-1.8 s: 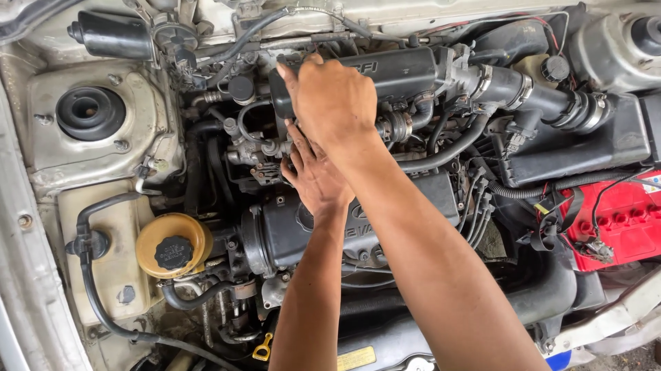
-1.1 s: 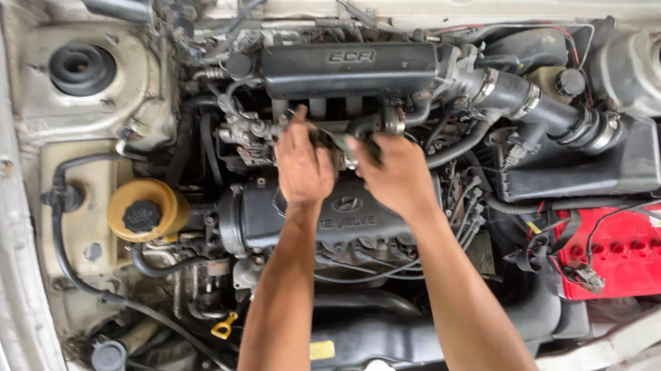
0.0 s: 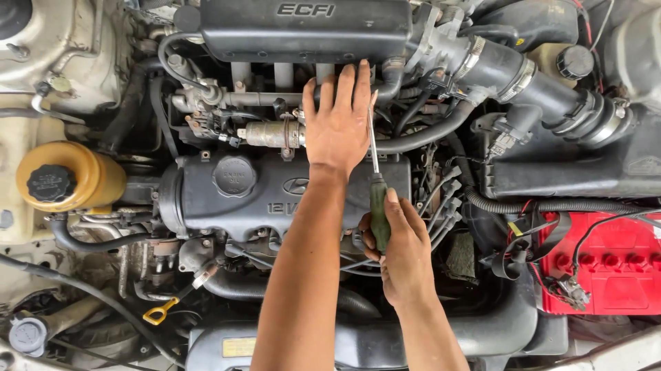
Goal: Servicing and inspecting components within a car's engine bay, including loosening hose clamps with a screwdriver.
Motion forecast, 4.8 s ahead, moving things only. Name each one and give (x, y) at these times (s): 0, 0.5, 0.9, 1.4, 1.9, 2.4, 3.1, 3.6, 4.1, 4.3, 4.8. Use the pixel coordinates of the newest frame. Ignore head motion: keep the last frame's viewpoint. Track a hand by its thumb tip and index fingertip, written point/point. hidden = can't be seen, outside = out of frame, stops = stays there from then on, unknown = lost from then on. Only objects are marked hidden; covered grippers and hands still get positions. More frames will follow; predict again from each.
green-handled screwdriver: (377, 182) (374, 180) (370, 181) (376, 181) (373, 184) (368, 186) (365, 185) (369, 185) (454, 175) (451, 167) (445, 160)
left hand: (369, 98)/(363, 64) (366, 102)/(357, 67) (369, 95)/(357, 62) (375, 97)/(361, 68) (368, 96)/(363, 70) (367, 97)/(362, 72) (370, 95)/(360, 70) (369, 101)/(362, 71) (431, 110)/(441, 61) (458, 100)/(465, 44) (449, 81)/(456, 48)
right hand: (390, 192)/(375, 210) (383, 192)/(372, 206) (374, 198)/(370, 209) (376, 204)/(381, 218) (386, 204)/(369, 220) (386, 203)/(362, 212) (356, 209)/(357, 211) (372, 206)/(353, 207) (462, 186)/(435, 199) (459, 178)/(432, 188) (446, 170)/(448, 191)

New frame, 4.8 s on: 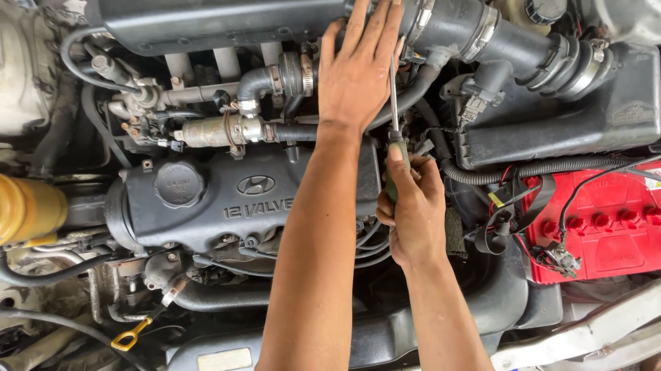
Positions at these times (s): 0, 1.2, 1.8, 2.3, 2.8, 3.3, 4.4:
green-handled screwdriver: (396, 137) (385, 139) (379, 136) (383, 136) (387, 136) stops
left hand: (397, 44)/(397, 2) (382, 46)/(401, 5) (390, 48)/(401, 5) (393, 50)/(403, 7) (385, 54)/(406, 8) (391, 53)/(407, 9) (379, 60)/(411, 14)
right hand: (397, 149)/(403, 172) (396, 143)/(375, 157) (377, 148)/(366, 169) (386, 147)/(363, 147) (397, 143)/(371, 150) (373, 151)/(386, 155) (380, 148)/(381, 155)

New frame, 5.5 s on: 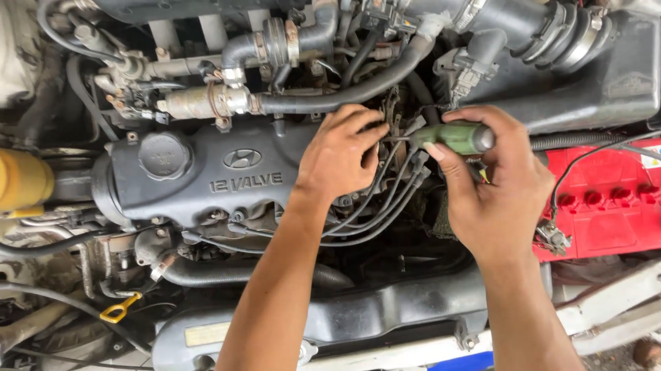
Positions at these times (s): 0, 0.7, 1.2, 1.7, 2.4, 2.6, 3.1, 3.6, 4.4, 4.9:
green-handled screwdriver: (434, 137) (371, 113) (351, 111) (376, 103) (382, 121) (379, 128) (390, 117) (400, 106) (497, 153) (478, 115)
left hand: (376, 149)/(385, 126) (373, 138)/(373, 126) (379, 138)/(369, 133) (381, 142)/(372, 137) (382, 143)/(375, 134) (381, 138)/(371, 140) (375, 141)/(369, 142) (369, 141)/(365, 147) (467, 85)/(491, 82) (480, 19)/(478, 34)
right hand: (430, 140)/(460, 116) (361, 129)/(364, 77) (370, 118)/(342, 73) (363, 106)/(369, 77) (385, 119)/(380, 91) (389, 123)/(380, 85) (390, 123)/(390, 63) (379, 102)/(402, 89) (497, 187)/(513, 171) (466, 138)/(475, 139)

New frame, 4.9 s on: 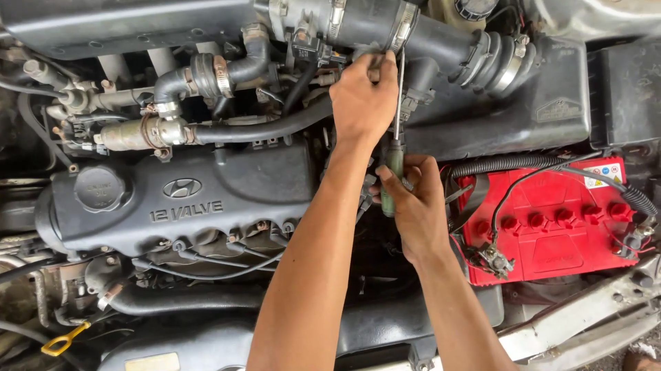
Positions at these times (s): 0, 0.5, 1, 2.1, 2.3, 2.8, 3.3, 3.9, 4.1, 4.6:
left hand: (388, 54)/(394, 66) (412, 39)/(413, 57) (416, 40)/(412, 53) (420, 34)/(405, 46) (419, 32)/(402, 46) (424, 29)/(413, 44) stops
right hand: (384, 169)/(396, 170) (386, 159)/(379, 160) (394, 154)/(381, 167) (394, 152)/(382, 161) (387, 156)/(392, 166) (396, 158)/(381, 171) (388, 155)/(383, 161) (401, 159)/(375, 170) (381, 162)/(387, 174) (397, 161)/(371, 168)

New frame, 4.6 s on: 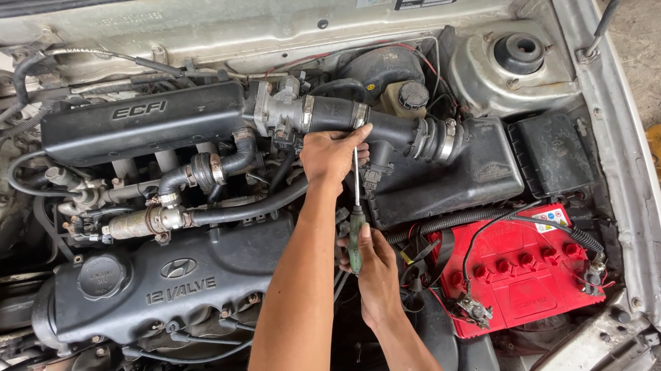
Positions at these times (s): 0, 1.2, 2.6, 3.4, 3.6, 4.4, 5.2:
green-handled screwdriver: (357, 210) (380, 197) (332, 78) (337, 74) (346, 75) stops
left hand: (372, 126)/(364, 136) (367, 116)/(352, 159) (269, 78)/(269, 71) (272, 78)/(270, 71) (268, 78)/(269, 72) (261, 74)/(269, 70) (261, 76)/(274, 55)
right hand: (365, 226)/(345, 234) (379, 207)/(379, 227) (340, 96)/(334, 69) (345, 87)/(340, 62) (357, 79)/(371, 53) (405, 51)/(406, 48) (404, 66)/(410, 58)

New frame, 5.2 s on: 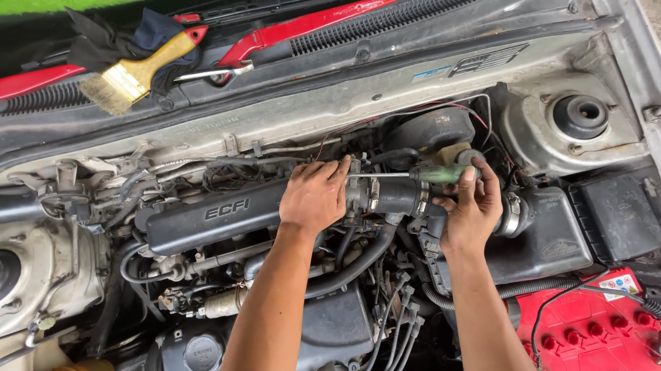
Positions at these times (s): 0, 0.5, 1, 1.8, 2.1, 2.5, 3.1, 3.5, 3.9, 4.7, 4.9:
green-handled screwdriver: (416, 174) (416, 176) (416, 179) (414, 179) (413, 180) (413, 184) (405, 209) (406, 65) (364, 36) (360, 32) (358, 46)
left hand: (336, 181)/(348, 162) (341, 183)/(348, 162) (340, 182)/(349, 159) (338, 185)/(346, 153) (338, 185)/(345, 153) (339, 185)/(344, 153) (337, 188)/(340, 147) (311, 149)/(308, 130) (329, 147)/(318, 148) (324, 149)/(315, 153) (324, 155)/(315, 163)
right hand: (473, 172)/(477, 160) (479, 177)/(481, 158) (472, 175)/(470, 159) (479, 177)/(478, 160) (473, 179)/(475, 161) (469, 178)/(463, 177) (419, 227)/(410, 218) (416, 76)/(410, 48) (401, 41)/(365, 35) (377, 62)/(368, 36) (380, 148)/(381, 121)

